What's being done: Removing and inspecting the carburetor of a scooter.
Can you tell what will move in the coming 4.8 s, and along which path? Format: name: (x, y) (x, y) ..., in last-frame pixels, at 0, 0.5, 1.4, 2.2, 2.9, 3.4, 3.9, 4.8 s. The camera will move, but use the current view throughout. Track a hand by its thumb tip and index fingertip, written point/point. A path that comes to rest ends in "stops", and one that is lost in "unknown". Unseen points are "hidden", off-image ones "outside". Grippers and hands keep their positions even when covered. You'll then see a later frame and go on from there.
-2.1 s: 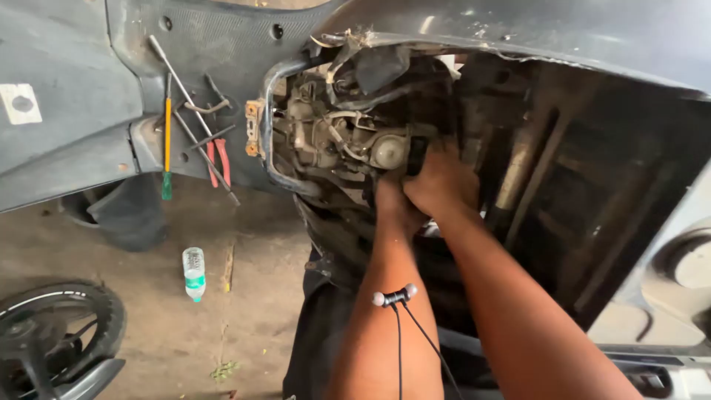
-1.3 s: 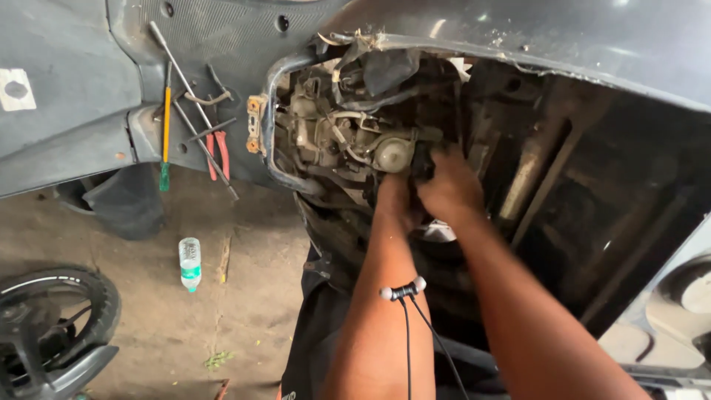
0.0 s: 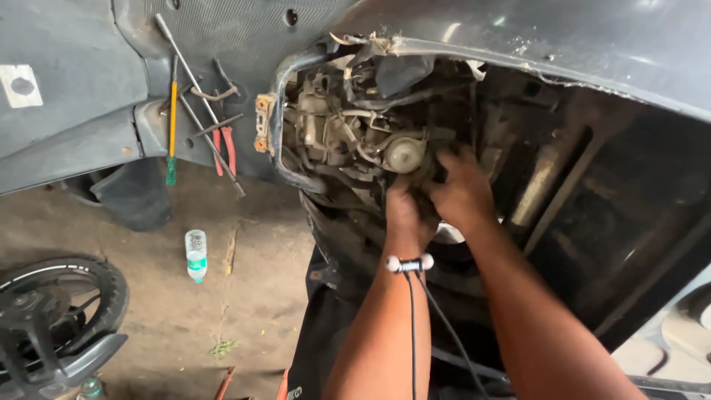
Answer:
metal carburetor with round cap: (403, 154) (408, 156) (426, 148) (414, 153) (410, 150) (374, 146) (399, 148) (385, 164)
beige fuel hose: (352, 138) (352, 138) (352, 138) (352, 138) (352, 138) (352, 138) (352, 138) (338, 151)
left hand: (415, 167)/(428, 151) (424, 190)/(419, 194) (284, 121)/(290, 123) (364, 157)/(359, 151) (384, 175)/(373, 161) (333, 141)/(333, 141) (369, 143)/(363, 152) (334, 87)/(326, 105)
right hand: (423, 181)/(436, 145) (428, 181)/(446, 144) (435, 175)/(456, 155) (426, 183)/(448, 153) (393, 155)/(413, 144) (373, 160)/(400, 146) (393, 124)/(416, 118) (371, 164)/(407, 128)

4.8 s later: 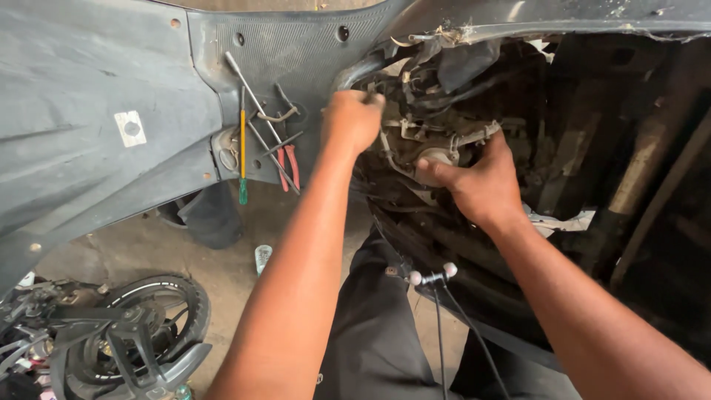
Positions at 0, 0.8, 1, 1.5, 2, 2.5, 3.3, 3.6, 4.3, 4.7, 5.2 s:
metal carburetor with round cap: (438, 162) (447, 172) (443, 166) (445, 157) (443, 138) (439, 139) (455, 148) (461, 144) (465, 139) (457, 144) (456, 142)
red-handled pliers: (286, 158) (286, 158) (286, 158) (286, 158) (286, 158) (286, 158) (286, 158) (273, 169) (300, 218) (406, 235) (420, 230)
beige fuel hose: (388, 153) (393, 166) (393, 166) (399, 158) (405, 152) (410, 145) (420, 144) stops
left hand: (378, 91)/(371, 110) (386, 138)/(382, 125) (378, 164)/(373, 161) (406, 174)/(414, 160) (419, 157)/(418, 146) (403, 136)/(394, 127) (276, 199)/(265, 191) (280, 184)/(265, 180) (307, 247)/(313, 211) (372, 240)/(383, 195) (378, 245)/(376, 199)
right hand: (424, 163)/(459, 124) (436, 173)/(454, 139) (438, 161)/(454, 144) (441, 136)/(457, 130) (444, 106)/(463, 118) (449, 96)/(470, 132) (467, 113)/(492, 161) (469, 107)/(483, 148) (474, 100)/(482, 132) (467, 110)/(489, 141) (467, 106)/(487, 134)

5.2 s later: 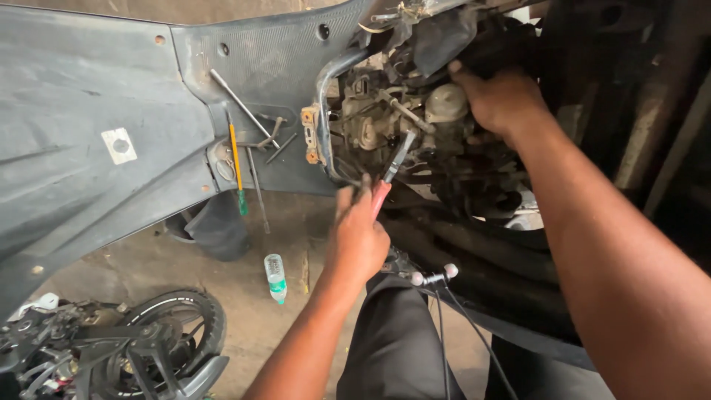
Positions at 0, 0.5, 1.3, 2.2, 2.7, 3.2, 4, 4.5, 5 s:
metal carburetor with round cap: (446, 109) (443, 107) (449, 108) (447, 111) (446, 113) (447, 116) (460, 109) (440, 108) (426, 107)
red-handled pliers: (388, 179) (381, 171) (396, 167) (400, 155) (408, 165) (421, 168) (298, 157) (308, 152) (308, 152)
left hand: (371, 222)/(365, 174) (378, 228)/(387, 182) (374, 220)/(388, 175) (380, 187)/(385, 173) (388, 200)/(398, 171) (415, 204)/(399, 188) (303, 169)/(292, 165) (425, 129)/(420, 101) (409, 133)/(412, 112)
right hand: (451, 67)/(479, 97) (450, 61)/(476, 100) (455, 61)/(471, 100) (453, 70)/(489, 96) (451, 66)/(473, 94) (455, 80)/(485, 103) (462, 67)/(473, 89) (453, 81)/(461, 89) (435, 71)/(454, 101)

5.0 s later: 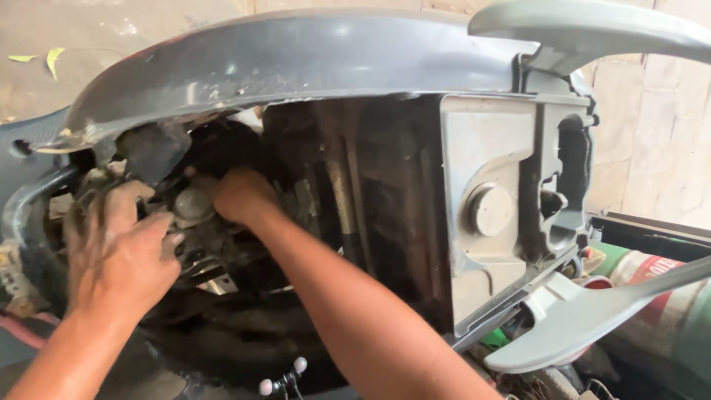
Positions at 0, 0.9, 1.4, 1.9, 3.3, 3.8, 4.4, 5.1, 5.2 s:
metal carburetor with round cap: (193, 209) (194, 210) (219, 186) (219, 193) (227, 201) stops
left hand: (168, 246)/(164, 224) (170, 239)/(160, 224) (172, 227)/(173, 212) (188, 226)/(182, 206) (198, 225)/(192, 220) (205, 225)/(187, 219) (198, 229)/(185, 215) (188, 226)/(187, 224) (193, 225)/(186, 225)
right hand: (186, 176)/(225, 195) (186, 171)/(229, 194) (227, 165)/(256, 177) (202, 160)/(234, 176) (211, 167)/(238, 184) (207, 168)/(229, 178) (203, 170)/(227, 175) (207, 169)/(238, 180) (206, 169)/(235, 178)

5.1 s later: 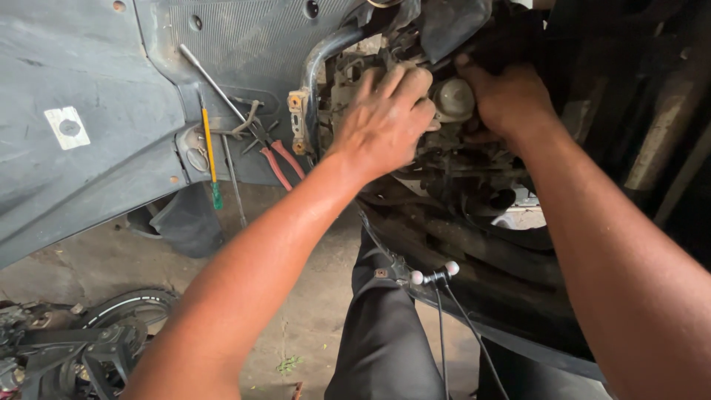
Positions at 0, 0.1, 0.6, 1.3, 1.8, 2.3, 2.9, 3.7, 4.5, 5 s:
metal carburetor with round cap: (452, 104) (452, 104) (453, 106) (448, 107) (451, 120) (446, 137) (453, 134) hidden hidden hidden
beige fuel hose: hidden hidden hidden (437, 108) (320, 107) (306, 111) hidden hidden hidden hidden
left hand: (417, 119)/(417, 117) (423, 120)/(417, 117) (424, 125)/(421, 116) (402, 108)/(408, 108) (377, 138)/(366, 134) (338, 62)/(348, 58) (324, 104)/(344, 93) (277, 318)/(280, 307) (339, 277)/(329, 268) (300, 236)/(291, 223)
right hand: (459, 57)/(474, 82) (458, 57)/(473, 78) (461, 59)/(474, 85) (459, 61)/(478, 84) (460, 85)/(499, 97) (453, 107)/(470, 108) (461, 106)/(480, 101) (420, 366)/(425, 324) (430, 127)/(435, 106) (392, 91)/(387, 83)

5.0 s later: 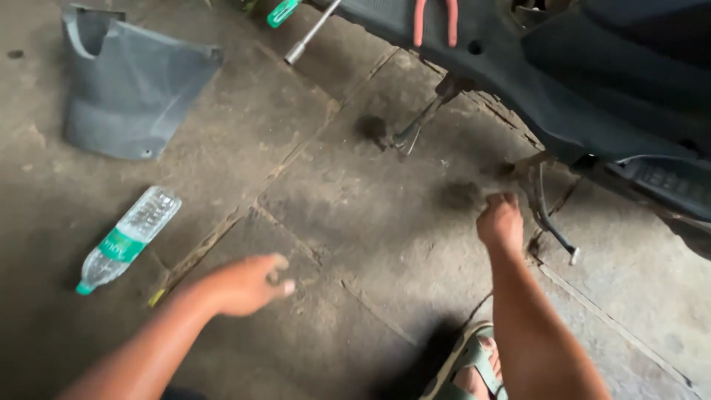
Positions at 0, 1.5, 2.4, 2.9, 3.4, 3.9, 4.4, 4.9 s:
left hand: (289, 289)/(282, 267) (349, 225)/(343, 212) outside outside outside outside outside outside
right hand: (491, 210)/(488, 201) (459, 221)/(460, 221) unknown

